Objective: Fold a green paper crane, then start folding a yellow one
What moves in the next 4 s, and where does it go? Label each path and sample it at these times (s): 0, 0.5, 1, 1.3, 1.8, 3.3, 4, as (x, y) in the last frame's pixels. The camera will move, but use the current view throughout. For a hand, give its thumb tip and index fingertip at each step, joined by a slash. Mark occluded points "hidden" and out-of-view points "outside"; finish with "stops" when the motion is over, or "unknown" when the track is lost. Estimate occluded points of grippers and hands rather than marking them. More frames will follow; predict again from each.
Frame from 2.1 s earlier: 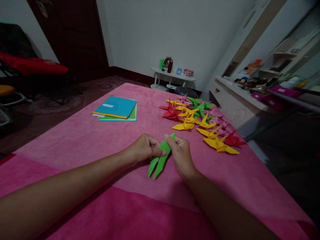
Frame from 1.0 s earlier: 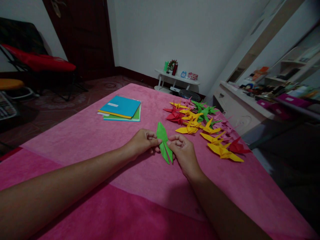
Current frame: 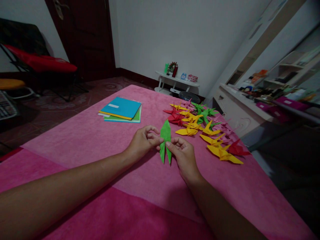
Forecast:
partly folded green paper crane: (166, 141) (169, 121) (169, 121) (169, 120) (171, 120) (169, 125) (168, 125)
left hand: (166, 140)/(158, 135) (171, 120)/(167, 120) (171, 124)/(170, 127) (168, 125)/(169, 130) (170, 122)/(168, 120) (169, 124)/(167, 119) (170, 124)/(169, 129)
right hand: (166, 143)/(169, 143) (171, 121)/(171, 123) (172, 124)/(170, 126) (171, 126)/(167, 126) (173, 124)/(173, 128) (170, 126)/(171, 134) (169, 124)/(171, 133)

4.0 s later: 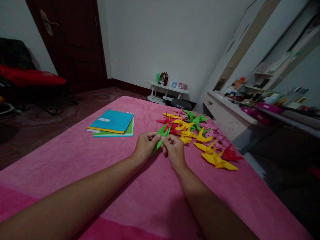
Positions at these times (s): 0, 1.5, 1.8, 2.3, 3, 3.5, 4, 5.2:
partly folded green paper crane: (161, 137) (163, 144) (164, 144) (161, 144) (160, 145) (159, 143) (158, 143) (159, 135)
left hand: (163, 136)/(163, 140) (163, 139)/(160, 147) (166, 144)/(165, 143) (164, 145)/(162, 142) (164, 145)/(163, 145) (161, 140)/(159, 141) (160, 139)/(158, 141) (160, 132)/(158, 134)
right hand: (162, 136)/(165, 145) (165, 143)/(164, 137) (165, 143)/(165, 140) (167, 141)/(164, 139) (164, 143)/(163, 144) (161, 144)/(162, 142) (163, 140)/(163, 143) (161, 136)/(162, 137)

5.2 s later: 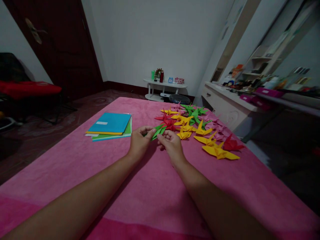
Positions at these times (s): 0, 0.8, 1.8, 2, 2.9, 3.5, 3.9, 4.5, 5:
partly folded green paper crane: (158, 133) (157, 139) (160, 141) (160, 140) (163, 141) (156, 129) (156, 139) (159, 137) (160, 146)
left hand: (157, 130)/(156, 131) (163, 134)/(161, 135) (166, 135)/(165, 137) (166, 136)/(164, 138) (167, 137)/(167, 141) (153, 126)/(149, 121) (159, 132)/(155, 124) (161, 133)/(160, 132) (164, 144)/(158, 142)
right hand: (159, 133)/(161, 135) (163, 133)/(161, 134) (168, 130)/(167, 138) (165, 131)/(166, 135) (167, 130)/(167, 138) (167, 131)/(167, 133) (158, 138)/(160, 147) (162, 133)/(162, 136) (159, 140)/(164, 145)

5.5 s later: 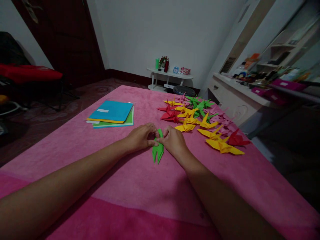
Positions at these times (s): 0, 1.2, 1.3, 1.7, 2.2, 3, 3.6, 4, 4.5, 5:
left hand: (159, 144)/(158, 138) (153, 151)/(159, 155) (153, 152)/(159, 155) (153, 153)/(159, 155) (152, 153)/(156, 157) (155, 150)/(158, 149) (155, 150)/(156, 150) (159, 152)/(160, 149) (160, 151)/(161, 147) (161, 152)/(157, 122)
right hand: (159, 139)/(164, 137) (166, 152)/(158, 153) (164, 153)/(158, 154) (162, 154)/(158, 155) (160, 156)/(155, 155) (159, 158)/(152, 165) (165, 154)/(157, 158) (169, 151)/(161, 151) (170, 150)/(165, 149) (160, 142)/(162, 139)

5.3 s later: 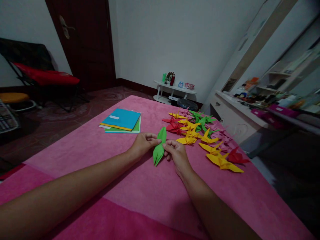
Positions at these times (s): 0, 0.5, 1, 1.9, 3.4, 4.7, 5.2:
left hand: (164, 141)/(161, 140) (169, 140)/(169, 145) (171, 144)/(171, 143) (161, 136)/(155, 141) (168, 144)/(167, 144) (167, 145)/(165, 143) (168, 146)/(165, 144)
right hand: (163, 143)/(164, 147) (169, 141)/(168, 144) (170, 141)/(170, 145) (172, 140)/(171, 144) (169, 142)/(168, 147) (168, 146)/(167, 145) (169, 147)/(165, 148)

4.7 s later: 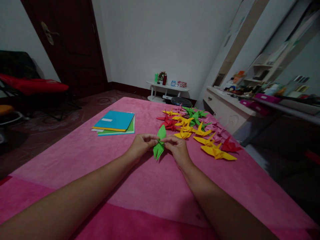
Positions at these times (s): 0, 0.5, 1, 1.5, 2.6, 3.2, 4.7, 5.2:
partly folded green paper crane: (160, 143) (160, 144) (161, 141) (161, 141) (159, 138) (160, 147) (160, 151) (160, 151)
left hand: (161, 141)/(160, 140) (162, 142)/(160, 141) (162, 142)/(158, 138) (161, 142)/(155, 136) (161, 138)/(161, 137) (161, 142)/(161, 139) (160, 144)/(159, 144) (161, 144)/(158, 141)
right hand: (163, 143)/(162, 141) (164, 143)/(160, 144) (167, 140)/(167, 136) (162, 142)/(165, 146) (163, 139)/(165, 137) (163, 142)/(162, 139) (166, 145)/(160, 146) (165, 145)/(162, 138)

